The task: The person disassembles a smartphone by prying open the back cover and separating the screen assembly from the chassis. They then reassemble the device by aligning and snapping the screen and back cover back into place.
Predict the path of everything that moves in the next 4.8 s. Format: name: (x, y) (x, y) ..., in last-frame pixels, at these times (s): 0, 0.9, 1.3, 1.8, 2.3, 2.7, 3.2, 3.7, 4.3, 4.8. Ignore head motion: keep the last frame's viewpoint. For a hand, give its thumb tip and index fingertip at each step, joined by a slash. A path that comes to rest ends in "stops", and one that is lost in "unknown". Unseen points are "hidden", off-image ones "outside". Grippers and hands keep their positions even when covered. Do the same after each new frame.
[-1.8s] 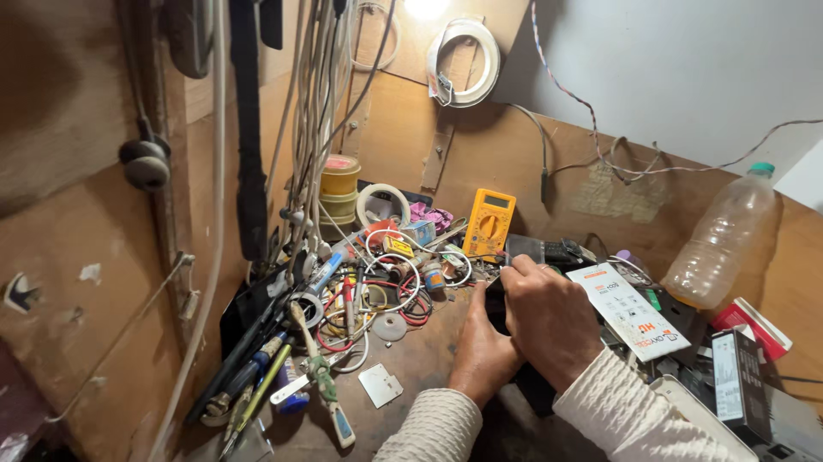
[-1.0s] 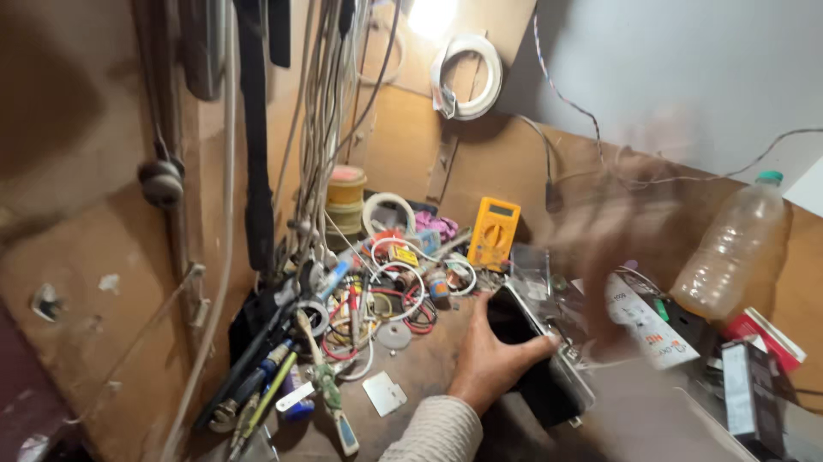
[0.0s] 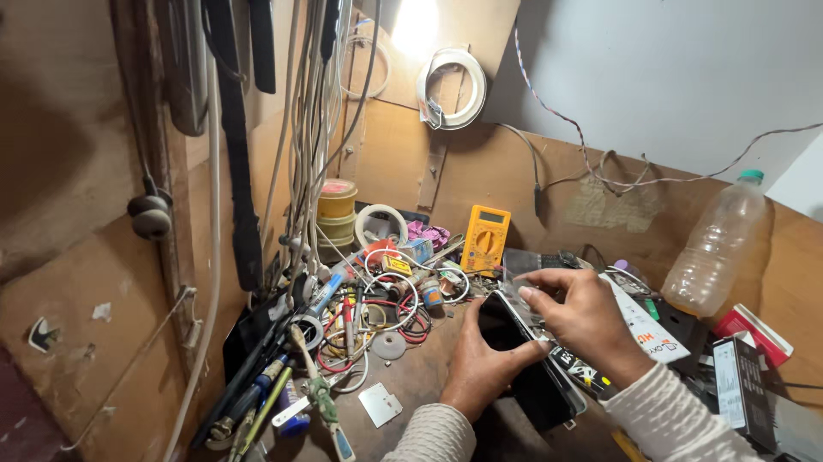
black smartphone body: (527, 364) (510, 343) (500, 335) (501, 335) (530, 359) (524, 345) (513, 332) (514, 329) (514, 325) (517, 323)
white phone back cover: (545, 349) hidden hidden hidden hidden (544, 338) (537, 322) hidden hidden hidden
left hand: (544, 348)/(490, 297) (545, 342)/(490, 294) (535, 337)/(482, 295) (540, 340)/(488, 295) (569, 375)/(518, 309) (557, 351)/(482, 278) (550, 350)/(469, 263) (555, 346)/(472, 264) (550, 337)/(469, 266) (558, 333)/(471, 264)
right hand: (528, 294)/(524, 283) (507, 294)/(510, 285) (506, 302)/(505, 302) (500, 297)/(500, 299) (503, 278)/(501, 270) (557, 280)/(554, 277) (541, 304)/(541, 286) (538, 307)/(541, 285) (537, 317)/(540, 292) (541, 306)/(543, 283)

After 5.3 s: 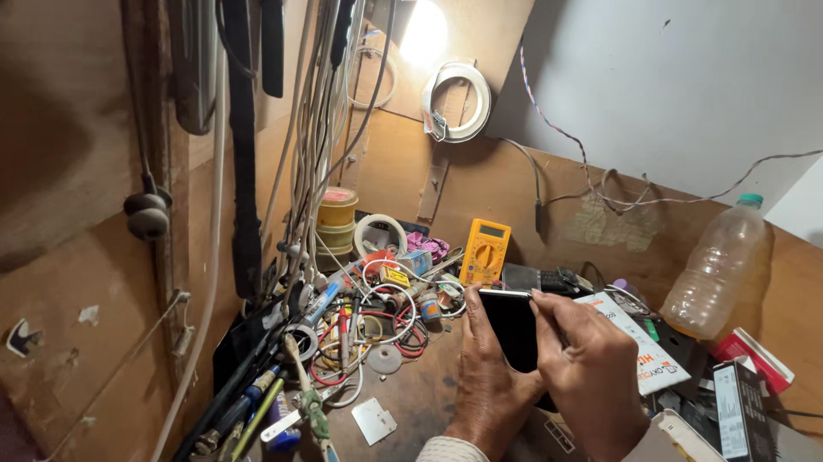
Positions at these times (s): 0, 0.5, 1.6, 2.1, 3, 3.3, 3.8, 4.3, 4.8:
black smartphone body: (514, 336) (515, 339) (503, 347) (507, 353) (510, 354) (511, 353) (513, 351) (508, 348) (503, 344)
white phone back cover: hidden hidden (509, 327) (516, 337) (519, 338) (519, 337) (529, 341) hidden hidden
left hand: (557, 357)/(467, 286) (559, 361)/(465, 284) (531, 364)/(480, 299) (529, 366)/(486, 303) (528, 369)/(488, 304) (533, 373)/(488, 302) (550, 376)/(478, 285) (548, 366)/(472, 283) (549, 363)/(467, 283)
right hand: (538, 315)/(542, 294) (535, 314)/(534, 296) (547, 397)/(550, 383) (550, 387)/(550, 377) (557, 389)/(554, 378) (559, 386)/(556, 373) (546, 332)/(542, 315) (526, 325)/(526, 303) (520, 329)/(521, 302)

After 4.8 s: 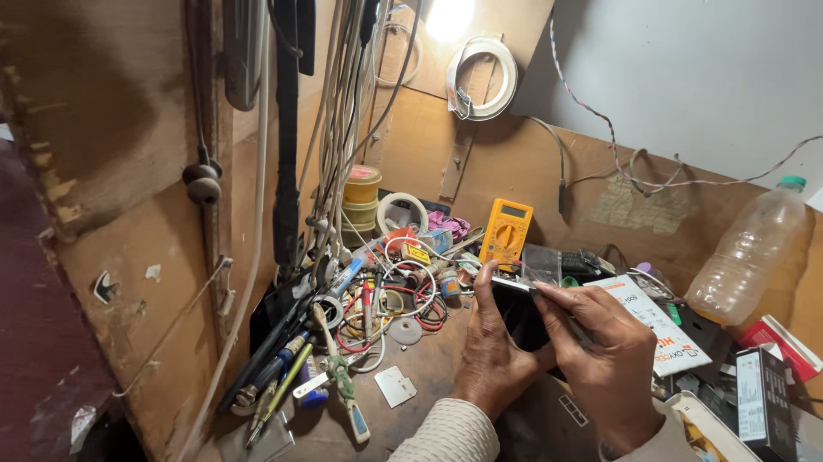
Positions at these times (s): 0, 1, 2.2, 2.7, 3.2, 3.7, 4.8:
black smartphone body: (522, 321) (528, 311) (527, 306) (530, 310) (532, 308) (527, 318) (507, 361)
white phone back cover: hidden hidden hidden hidden hidden (550, 311) (525, 348)
left hand: (568, 341)/(488, 261) (562, 319)/(502, 267) (568, 320)/(497, 259) (577, 327)/(500, 254) (582, 329)/(503, 254) (564, 334)/(495, 263) (501, 334)/(526, 298)
right hand: (540, 306)/(542, 280) (548, 308)/(543, 279) (549, 310)/(536, 270) (547, 299)/(546, 287) (554, 290)/(544, 278) (537, 268)/(536, 263) (551, 374)/(561, 373)

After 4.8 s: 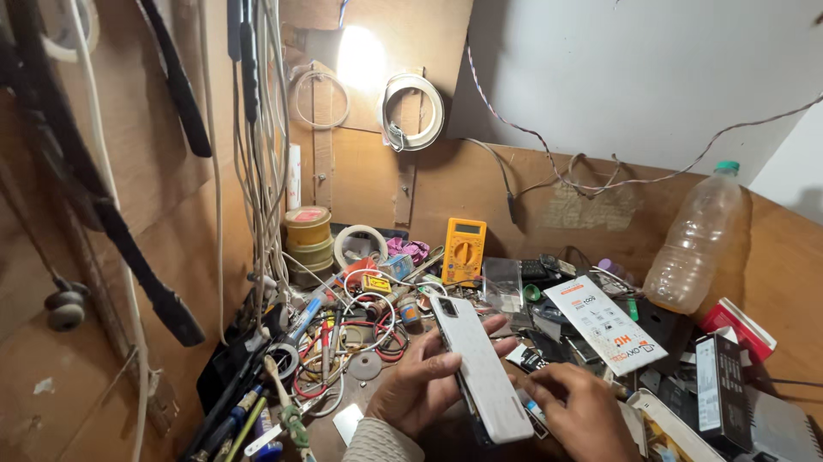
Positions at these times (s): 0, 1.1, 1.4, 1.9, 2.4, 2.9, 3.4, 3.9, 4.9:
black smartphone body: (465, 382) (455, 375) (458, 381) (472, 386) (472, 372) (471, 371) (472, 371) (472, 370) (466, 357)
white phone back cover: (481, 367) (474, 362) (478, 362) (496, 355) (497, 356) (508, 355) (517, 360) (523, 364) (548, 382)
left hand: (452, 359)/(483, 315) (450, 352)/(470, 320) (453, 351)/(470, 321) (451, 356)/(466, 323) (451, 349)/(464, 322) (452, 347)/(465, 321) (455, 346)/(469, 320) (457, 346)/(471, 320) (447, 331)/(465, 317)
right hand: (525, 382)/(536, 379) (456, 408)/(487, 356) (462, 405)/(488, 353) (486, 390)/(511, 349) (510, 387)/(501, 363) (531, 380)/(510, 368) (554, 378)/(521, 373) (560, 383)/(523, 376) (605, 390)/(540, 376)

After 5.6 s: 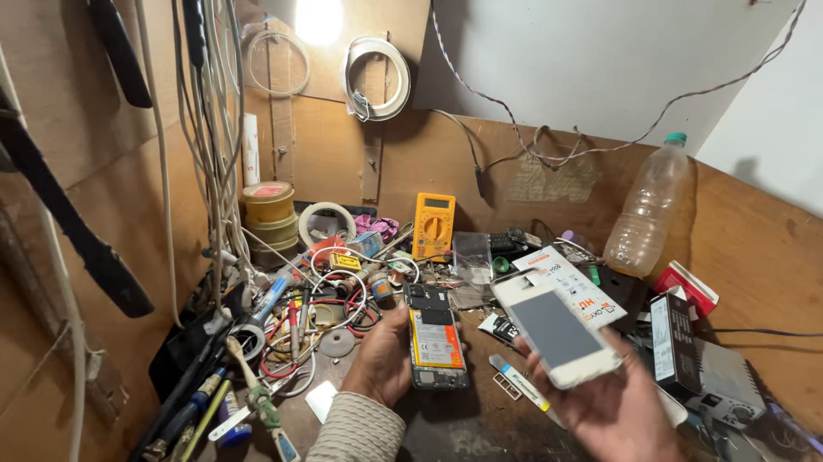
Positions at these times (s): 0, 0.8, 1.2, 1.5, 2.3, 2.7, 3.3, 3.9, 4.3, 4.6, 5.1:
black smartphone body: (435, 338) (435, 340) (432, 345) (433, 350) (431, 353) (428, 351) (430, 354) stops
white phone back cover: (553, 329) (592, 284) (564, 278) (561, 285) (537, 298) stops
left hand: (403, 301)/(437, 305) (436, 323)/(437, 302) (434, 328)/(437, 313) (429, 324)/(434, 315) (425, 330)/(433, 316) (429, 340)/(424, 313) (418, 319)/(426, 318) (377, 305)/(429, 310) (382, 304)/(428, 306) (390, 304)/(429, 311) (418, 313)/(434, 322)
right hand: (605, 330)/(553, 325) (635, 291)/(591, 286) (629, 285)/(583, 296) (604, 298)/(592, 306) (579, 318)/(592, 309) (553, 338)/(569, 314) (462, 382)/(449, 363) (454, 353)/(450, 320) (459, 355)/(457, 319) (466, 364)/(459, 329) (506, 386)/(497, 363)

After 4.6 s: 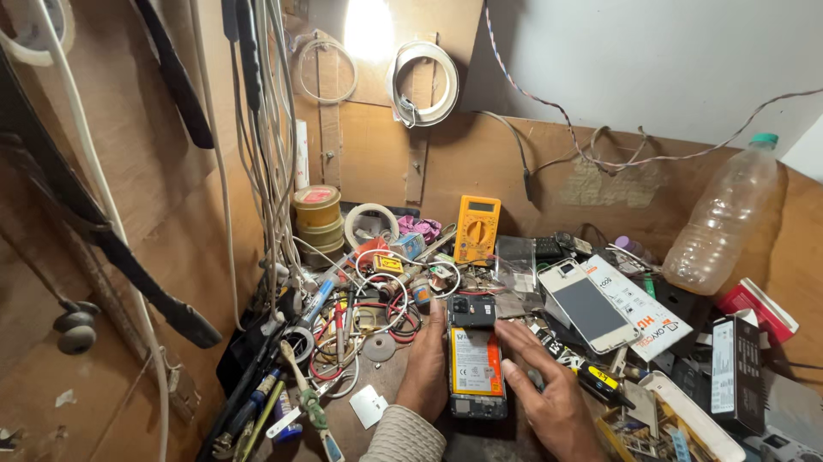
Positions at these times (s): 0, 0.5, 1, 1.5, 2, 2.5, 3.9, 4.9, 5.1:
black smartphone body: (476, 355) (475, 357) (471, 359) (471, 360) (469, 358) (450, 363) (455, 368) (450, 377) (450, 377)
left hand: (432, 303)/(471, 311) (460, 314)/(476, 324) (475, 338)/(475, 324) (473, 339)/(474, 323) (468, 338)/(463, 321) (460, 345)/(447, 324) (485, 397)/(445, 344) (275, 378)/(276, 381) (275, 380)/(275, 375)
right hand: (507, 368)/(501, 332) (547, 392)/(539, 368) (522, 408)/(518, 386) (520, 409)/(517, 387) (517, 409)/(515, 386) (515, 401)/(509, 385) (516, 409)/(512, 389) stops

